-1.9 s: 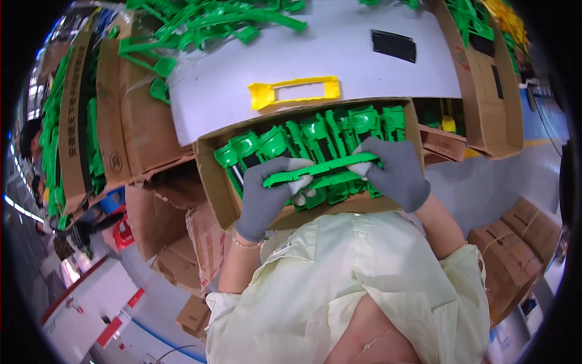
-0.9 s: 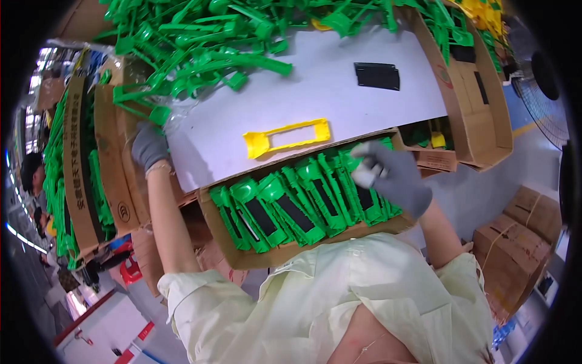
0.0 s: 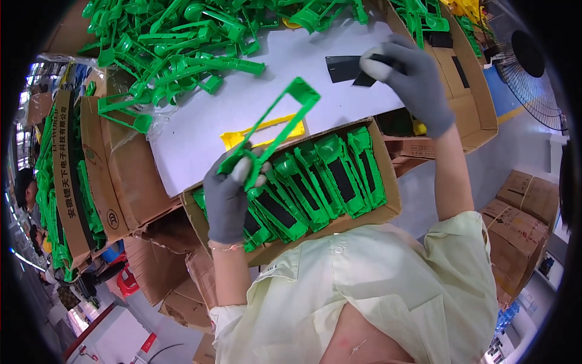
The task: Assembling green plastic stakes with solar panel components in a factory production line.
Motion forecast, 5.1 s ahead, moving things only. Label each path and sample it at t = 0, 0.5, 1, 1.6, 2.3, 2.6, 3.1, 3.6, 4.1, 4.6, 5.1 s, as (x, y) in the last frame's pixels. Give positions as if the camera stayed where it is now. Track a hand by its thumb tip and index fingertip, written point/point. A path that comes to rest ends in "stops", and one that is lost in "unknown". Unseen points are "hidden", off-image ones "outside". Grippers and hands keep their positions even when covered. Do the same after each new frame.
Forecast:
green plastic stake frame: (271, 129) (316, 157) (316, 163) (355, 182) (350, 175) stops
black solar panel: (375, 71) (330, 159) (330, 162) (358, 187) (352, 181) stops
green plastic stake frame: (226, 64) (226, 64) (226, 64) (226, 64) (222, 66) (239, 89) (292, 125) (321, 147) (321, 183) (329, 196) (315, 193)
black solar panel: hidden hidden hidden hidden (347, 68) (352, 66) (344, 132) (332, 149) (332, 177) (331, 199) (316, 198)
left hand: (244, 159)/(247, 142) (289, 175)/(292, 155) (301, 181)/(301, 163) (337, 178)/(329, 164) (198, 52)/(177, 56) (203, 71)/(200, 63) (261, 139)/(262, 122) (294, 164)/(297, 147) (305, 187)/(307, 170) (307, 192)/(301, 184) (204, 88)/(195, 92)
right hand: (370, 68)/(368, 58) (341, 145)/(343, 136) (342, 153)/(353, 130) (370, 202)/(377, 194) (362, 77)/(360, 61) (368, 75)/(366, 62) (354, 129)/(355, 117) (348, 143)/(348, 131) (349, 182)/(356, 160) (354, 201)/(363, 189) (343, 72)/(345, 56)

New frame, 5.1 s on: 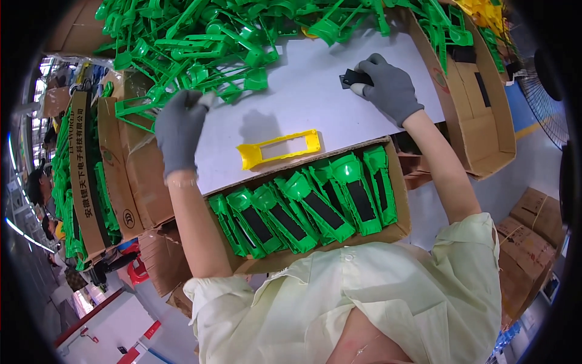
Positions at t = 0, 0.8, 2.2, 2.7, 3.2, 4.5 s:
green plastic stake frame: hidden (205, 128) (322, 179) (366, 195) (386, 187) (386, 187)
black solar panel: (358, 78) (381, 127) (331, 181) (371, 202) (387, 190) (387, 190)
black solar panel: (363, 80) (363, 80) (363, 80) (363, 80) (363, 80) (333, 164)
left hand: (219, 101)/(210, 104) (190, 149)/(190, 142) (307, 192)/(308, 179) (359, 184)/(355, 156) (341, 149)/(330, 116) (292, 181)/(297, 164)
right hand: (358, 86)/(361, 69) (388, 110)/(385, 106) (355, 153)/(379, 131) (379, 221)/(392, 211) (386, 105)/(388, 89) (347, 162)/(353, 149)

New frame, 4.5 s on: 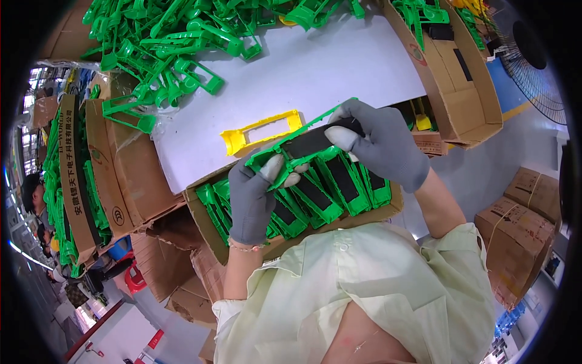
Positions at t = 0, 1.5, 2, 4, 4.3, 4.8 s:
green plastic stake frame: (302, 143) (358, 167) stops
black solar panel: (318, 139) (364, 172) stops
stack of black solar panels: (440, 32) (440, 32) hidden (327, 58) (332, 58) (333, 58)
tangled bunch of green stake frames: hidden hidden hidden outside outside (252, 12)
left hand: (277, 159)/(282, 142) (333, 151)/(317, 122) (318, 120)/(311, 105) (287, 41)/(283, 13) (328, 7)/outside (239, 57)/(257, 24)
right hand: (332, 135)/(337, 123) (448, 63)/(451, 45) (429, 40)/(424, 2) (341, 88)/(317, 39) (336, 97)/(326, 50) (337, 97)/(329, 52)

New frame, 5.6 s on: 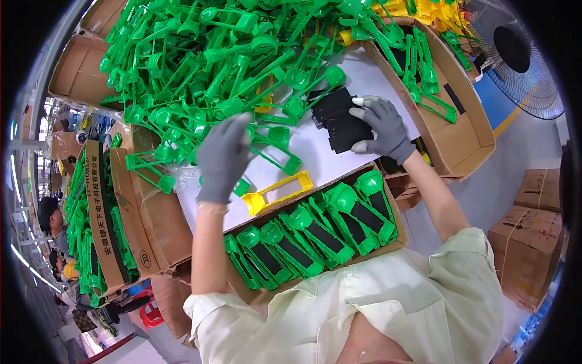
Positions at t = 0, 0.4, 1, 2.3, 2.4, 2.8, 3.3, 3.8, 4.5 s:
tangled bunch of green stake frames: (246, 105) (262, 90) (251, 125) stops
green plastic stake frame: hidden hidden (267, 154) (261, 186) (266, 192) (318, 192) (331, 199) (336, 237) (377, 218)
black solar panel: hidden hidden hidden (339, 146) (343, 143) (348, 194) (341, 198) (360, 204) (383, 211)
left hand: (245, 138)/(251, 117) (279, 117)/(293, 102) (220, 182)/(225, 155) (240, 199)/(231, 188) (244, 204)/(238, 192) (296, 212)/(297, 199) (314, 217)/(315, 204) (319, 241)/(320, 233) (351, 208)/(342, 173)
right hand: (355, 146)/(354, 111) (368, 147)/(368, 131) (365, 144)/(366, 130) (348, 154)/(339, 139) (350, 148)/(343, 132) (356, 186)/(353, 179) (347, 194)/(348, 185) (359, 235)/(364, 224) (366, 162)/(367, 150)

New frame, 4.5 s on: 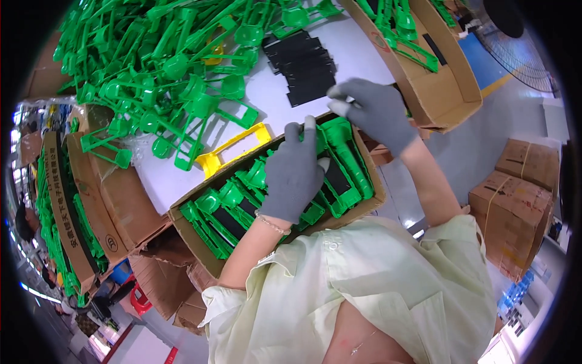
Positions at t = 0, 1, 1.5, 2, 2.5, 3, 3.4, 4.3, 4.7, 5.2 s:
green plastic stake frame: (195, 133) (157, 149) (175, 161) (167, 173) (267, 160) (291, 189) (272, 205) (278, 194) stops
black solar panel: (309, 94) (326, 101) (313, 134) (305, 141) (284, 157) (280, 187) (277, 206) (284, 196) stops
green plastic stake frame: (227, 111) (227, 111) (227, 111) (227, 111) (227, 111) (227, 111) (227, 111) (201, 103) (264, 150) (275, 155)
black solar panel: hidden hidden (311, 93) (311, 93) (311, 93) (311, 93) (311, 93) (321, 93) (281, 148) (287, 162)
left hand: (319, 162)/(307, 122) (163, 174)/(145, 159) (178, 178)/(164, 171) (169, 198)/(163, 185) (249, 183)/(251, 166) (277, 201)/(277, 183) (253, 209)/(252, 197) (185, 110)/(172, 99) (239, 172)/(240, 153) (269, 175)/(268, 156)
right hand: (334, 109)/(335, 97) (342, 95)/(340, 84) (330, 125)/(323, 115) (322, 131)/(314, 122) (298, 146)/(295, 136) (319, 176)/(323, 155) (331, 154)/(332, 137) (337, 91)/(340, 86) (296, 139)/(296, 123) (298, 155)/(302, 140)

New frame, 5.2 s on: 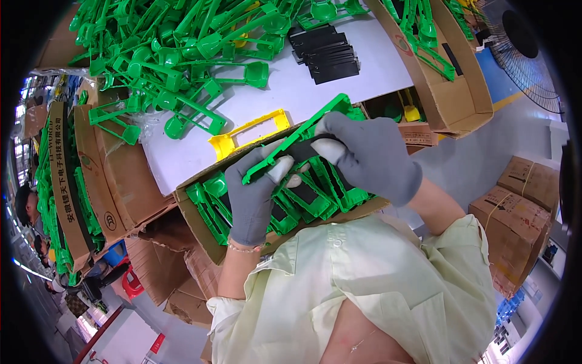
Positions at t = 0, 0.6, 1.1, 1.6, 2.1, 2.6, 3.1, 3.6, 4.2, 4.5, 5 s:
green plastic stake frame: (296, 141) (308, 184) (265, 204) (269, 194) stops
black solar panel: (309, 148) (287, 183) (272, 207) (286, 206) stops
green plastic stake frame: (193, 111) (193, 111) (193, 111) (195, 114) (178, 141) (282, 139) (302, 137) (307, 143) (303, 152) (304, 172) (261, 215)
black solar panel: hidden hidden (333, 73) (333, 73) (341, 76) (301, 138) (309, 147) (312, 154) (307, 164) (313, 175) (267, 215)
left hand: (288, 160)/(287, 141) (295, 193)/(296, 179) (253, 194)/(243, 172) (186, 88)/(156, 96) (149, 145)/(141, 133) (257, 159)/(257, 140) (281, 164)/(283, 147) (293, 172)/(291, 153) (291, 181)/(289, 164) (286, 197)/(287, 177) (247, 223)/(242, 209)
right hand: (320, 143)/(325, 128) (336, 180)/(340, 164) (337, 173)/(335, 133) (349, 77)/(348, 65) (353, 77)/(358, 67) (320, 130)/(320, 121) (329, 138)/(330, 129) (328, 141)/(330, 132) (323, 153)/(326, 137) (337, 154)/(337, 122) (329, 211)/(328, 190)

